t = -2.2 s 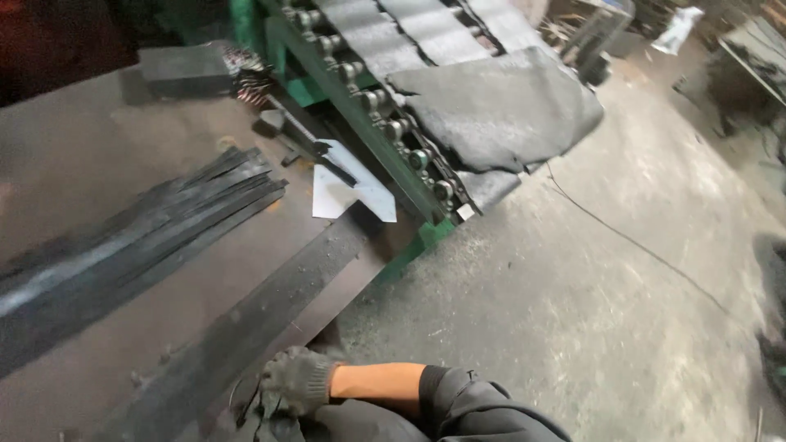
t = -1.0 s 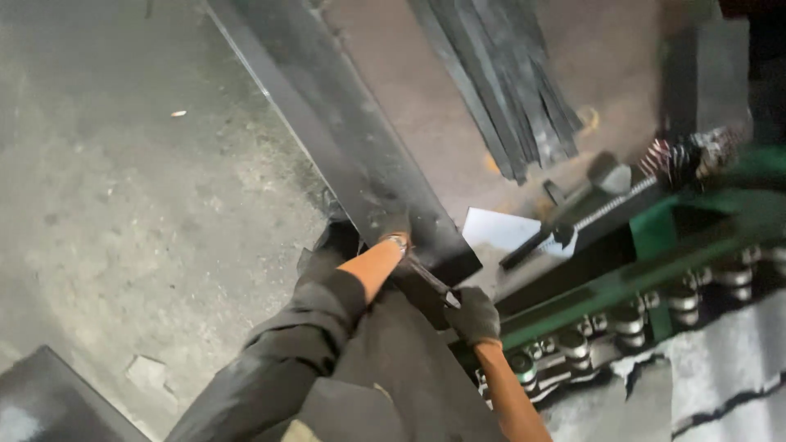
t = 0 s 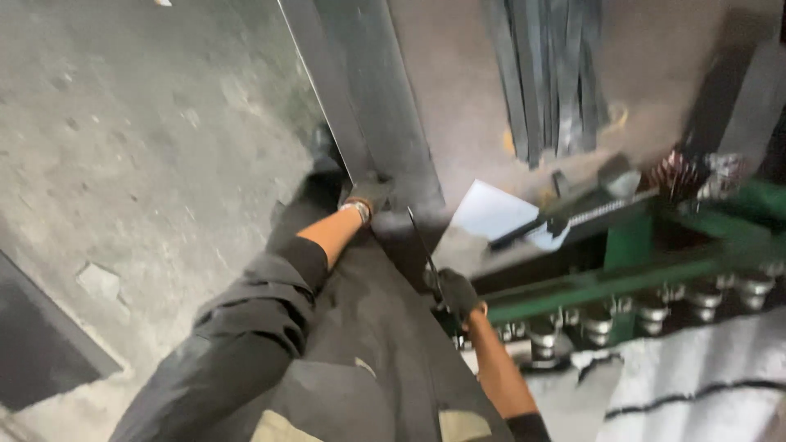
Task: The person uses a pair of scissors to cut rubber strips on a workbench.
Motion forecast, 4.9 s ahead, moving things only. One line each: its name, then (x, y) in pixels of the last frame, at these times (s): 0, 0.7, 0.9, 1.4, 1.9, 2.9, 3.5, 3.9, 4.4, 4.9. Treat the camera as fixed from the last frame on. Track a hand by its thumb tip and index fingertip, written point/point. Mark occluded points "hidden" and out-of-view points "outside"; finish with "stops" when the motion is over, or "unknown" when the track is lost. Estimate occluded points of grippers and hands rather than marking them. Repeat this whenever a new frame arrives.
large metal scissors: (426, 254) (420, 238) (418, 227) (417, 222) (415, 223) (414, 224) (412, 205) stops
wide dark rubber sheet: (381, 98) (391, 123) (389, 126) (396, 134) (396, 133) (389, 123) (402, 129) stops
left hand: (394, 193)/(389, 182) (395, 193)/(394, 202) (397, 196)/(395, 201) (403, 194)/(401, 202) (401, 193)/(401, 203) (389, 183)/(380, 188) (397, 196)/(394, 198) (397, 181)/(391, 180) (394, 166)/(388, 170) (398, 164)/(396, 175)
right hand: (441, 280)/(439, 281) (422, 253)/(429, 258) (420, 243)/(427, 250) (415, 234)/(427, 244) (409, 230)/(422, 245) (410, 236)/(422, 240) (407, 219)/(412, 225) (406, 215)/(408, 223) (404, 220)/(411, 227) (408, 218)/(416, 225)

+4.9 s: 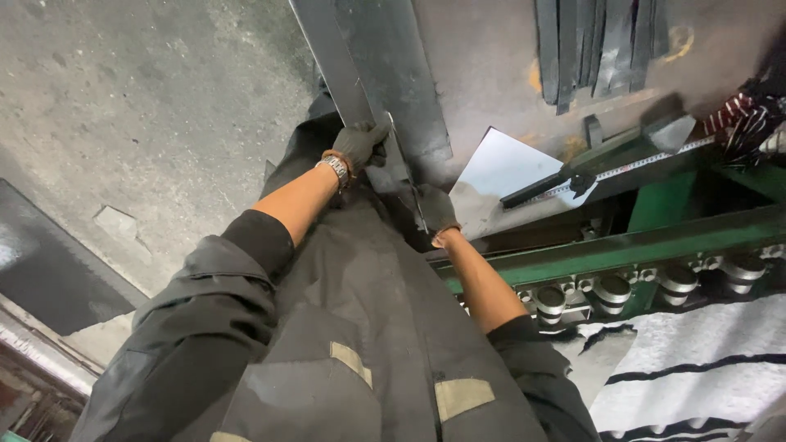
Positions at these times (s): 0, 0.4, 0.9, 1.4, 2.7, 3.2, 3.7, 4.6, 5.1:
large metal scissors: (408, 173) (410, 163) (407, 147) (408, 151) (427, 152) (418, 159) stops
wide dark rubber sheet: (393, 74) (397, 68) (402, 71) (406, 69) (420, 66) (419, 67) (410, 59) (416, 71) (418, 66)
narrow dark rubber strip: (398, 166) (400, 166) (407, 170) (403, 162) (425, 184) (420, 189) (413, 180) (410, 176) (409, 172)
left hand: (387, 124)/(387, 138) (391, 132)/(391, 147) (396, 137)/(400, 148) (386, 105)/(381, 108) (410, 125)/(408, 130) (400, 118)/(396, 119) (396, 124)/(399, 136) (394, 106)/(391, 107) (395, 111)/(391, 117)
right hand: (401, 191)/(412, 199) (407, 186)/(411, 190) (414, 171)/(409, 177) (415, 167)/(414, 174) (421, 177)/(430, 175) (416, 186)/(426, 186) (409, 184)/(425, 184) (412, 181)/(423, 180) (417, 178)/(428, 181)

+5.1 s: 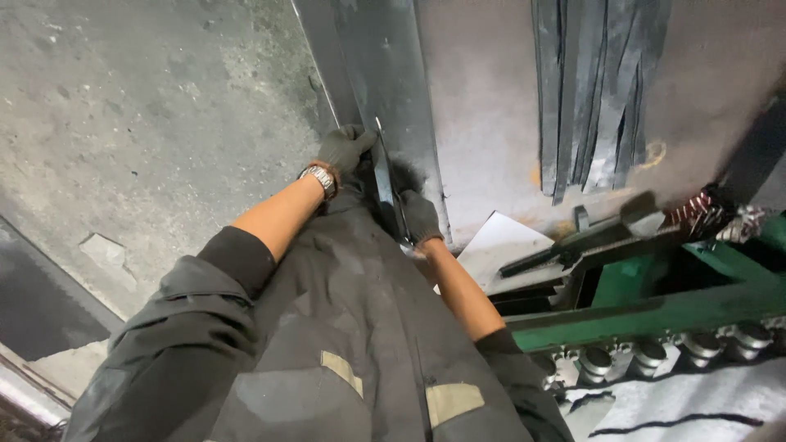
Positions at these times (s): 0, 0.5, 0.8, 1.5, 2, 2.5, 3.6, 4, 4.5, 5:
large metal scissors: (391, 176) (391, 158) (392, 164) (390, 169) (389, 175) (388, 148) (387, 159) (386, 120) stops
wide dark rubber sheet: (394, 92) (397, 92) (397, 90) (393, 91) (390, 92) (398, 86) (399, 92) (406, 90) (403, 77) (404, 79)
narrow dark rubber strip: (384, 190) (384, 188) (387, 189) (388, 193) (384, 192) (386, 194) (382, 199) (380, 186) (382, 180) (376, 176)
left hand: (372, 133)/(367, 138) (379, 140)/(372, 146) (373, 126)/(366, 126) (372, 128)/(367, 127) (371, 132)/(367, 134) (376, 136)/(371, 133) (371, 109)/(358, 90) (374, 110)/(369, 90) (360, 79)/(340, 37) (360, 73)/(339, 38)
right hand: (392, 196)/(401, 199) (390, 183)/(396, 184) (392, 189)/(398, 192) (390, 192)/(396, 197) (391, 195)/(397, 199) (389, 172)/(393, 172) (389, 175)/(395, 179) (388, 149)/(394, 153) (389, 153)/(393, 155) (384, 148)/(393, 153)

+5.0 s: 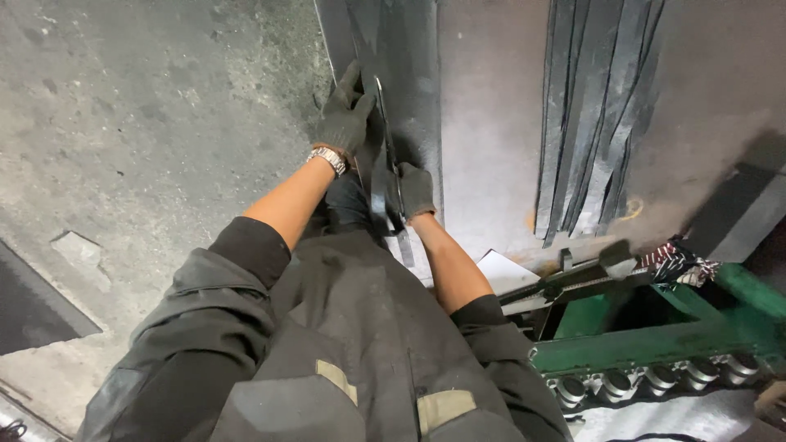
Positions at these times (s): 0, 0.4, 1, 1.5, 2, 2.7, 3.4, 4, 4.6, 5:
large metal scissors: (389, 142) (390, 124) (397, 149) (395, 163) (390, 151) (387, 142) (384, 139) (388, 121) (382, 123) (384, 112)
wide dark rubber sheet: (411, 104) (411, 103) (410, 110) (407, 112) (403, 114) (403, 116) (406, 120) stops
narrow dark rubber strip: (379, 194) (387, 190) (395, 199) (388, 198) (387, 194) (386, 189) (371, 186) (384, 182) stops
left hand: (370, 96)/(352, 62) (378, 99)/(366, 64) (372, 119)/(351, 86) (368, 124)/(349, 91) (370, 124)/(357, 93) (362, 105)/(344, 69) (357, 94)/(337, 57) (368, 109)/(350, 71) (354, 77)/(333, 40) (360, 81)/(339, 56)
right hand: (386, 168)/(394, 172) (385, 160)/(393, 160) (402, 177)/(397, 180) (389, 190)/(399, 191) (385, 182)/(389, 174) (386, 171)/(390, 171) (381, 168)/(394, 172) (374, 155)/(391, 155) (385, 151)/(390, 153) (377, 146)/(389, 139)

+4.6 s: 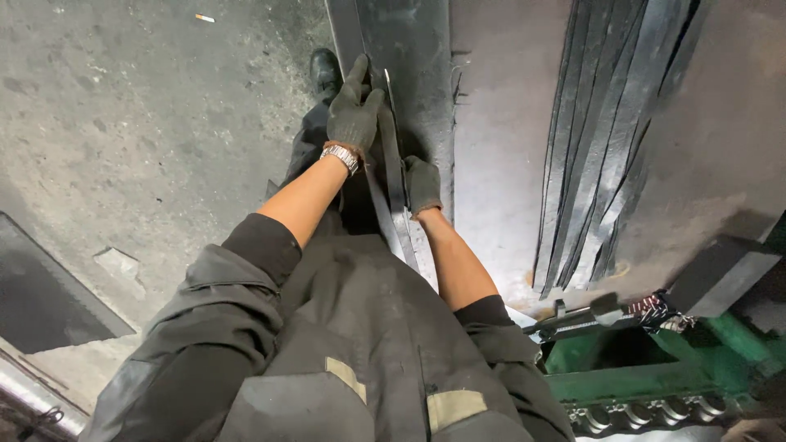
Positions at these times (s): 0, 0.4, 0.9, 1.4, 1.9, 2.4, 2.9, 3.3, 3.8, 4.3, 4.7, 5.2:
large metal scissors: (397, 135) (399, 125) (408, 125) (407, 152) (405, 154) (404, 143) (401, 147) (397, 147) (385, 130) (379, 130) (373, 132) (367, 118)
wide dark rubber sheet: (425, 135) (429, 133) (430, 131) (432, 148) (430, 152) (435, 160) (433, 161) (424, 160) (407, 153) (405, 151) (406, 152) (406, 144)
narrow dark rubber strip: (394, 190) (396, 189) (403, 187) (403, 196) (399, 193) (404, 199) (403, 195) (393, 193) (386, 190) (383, 189) stops
left hand: (377, 90)/(359, 54) (384, 95)/(364, 70) (386, 105)/(363, 73) (385, 111)/(368, 74) (387, 107)/(369, 77) (392, 146)/(386, 107) (381, 106)/(359, 71) (375, 107)/(354, 72) (368, 110)/(350, 74) (350, 86)/(327, 55) (345, 85)/(325, 53) (348, 104)/(333, 68)
right hand: (397, 162)/(402, 164) (390, 157)/(402, 151) (395, 161)/(408, 156) (400, 180)/(410, 183) (396, 186)/(406, 181) (395, 176)/(408, 177) (396, 179)/(407, 178) (393, 176)/(403, 178) (377, 165)/(391, 165) (385, 158)/(387, 161) (373, 159)/(383, 163) (373, 147)/(379, 150)

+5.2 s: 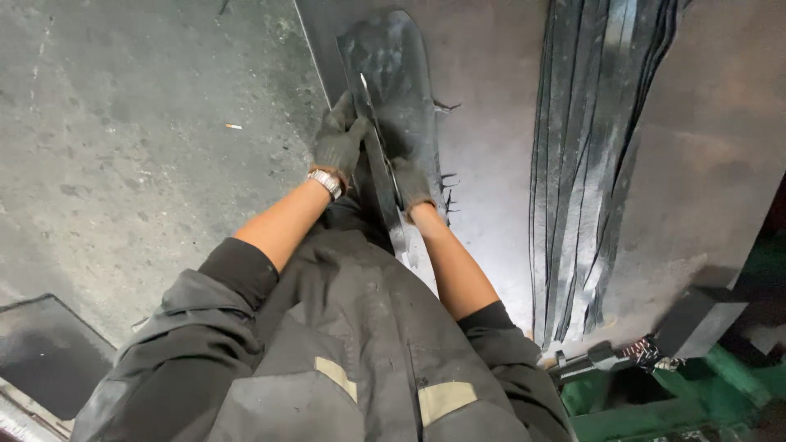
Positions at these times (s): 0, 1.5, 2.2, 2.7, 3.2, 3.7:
large metal scissors: (379, 138) (381, 142) (379, 135) (382, 144) (380, 205) hidden
wide dark rubber sheet: (419, 153) (417, 162) (424, 166) (411, 277) stops
narrow dark rubber strip: (388, 203) (388, 206) (384, 199) (365, 185) (384, 281) (413, 237)
left hand: (365, 122)/(352, 90) (363, 118)/(351, 90) (357, 89)/(358, 88) (344, 99)/(347, 100) (348, 180)/(352, 179) (321, 72)/(319, 76)
right hand: (385, 164)/(389, 168) (387, 168)/(392, 173) (381, 160)/(387, 163) (383, 169)/(397, 173) (364, 270)/(363, 243) (498, 390)/(496, 384)

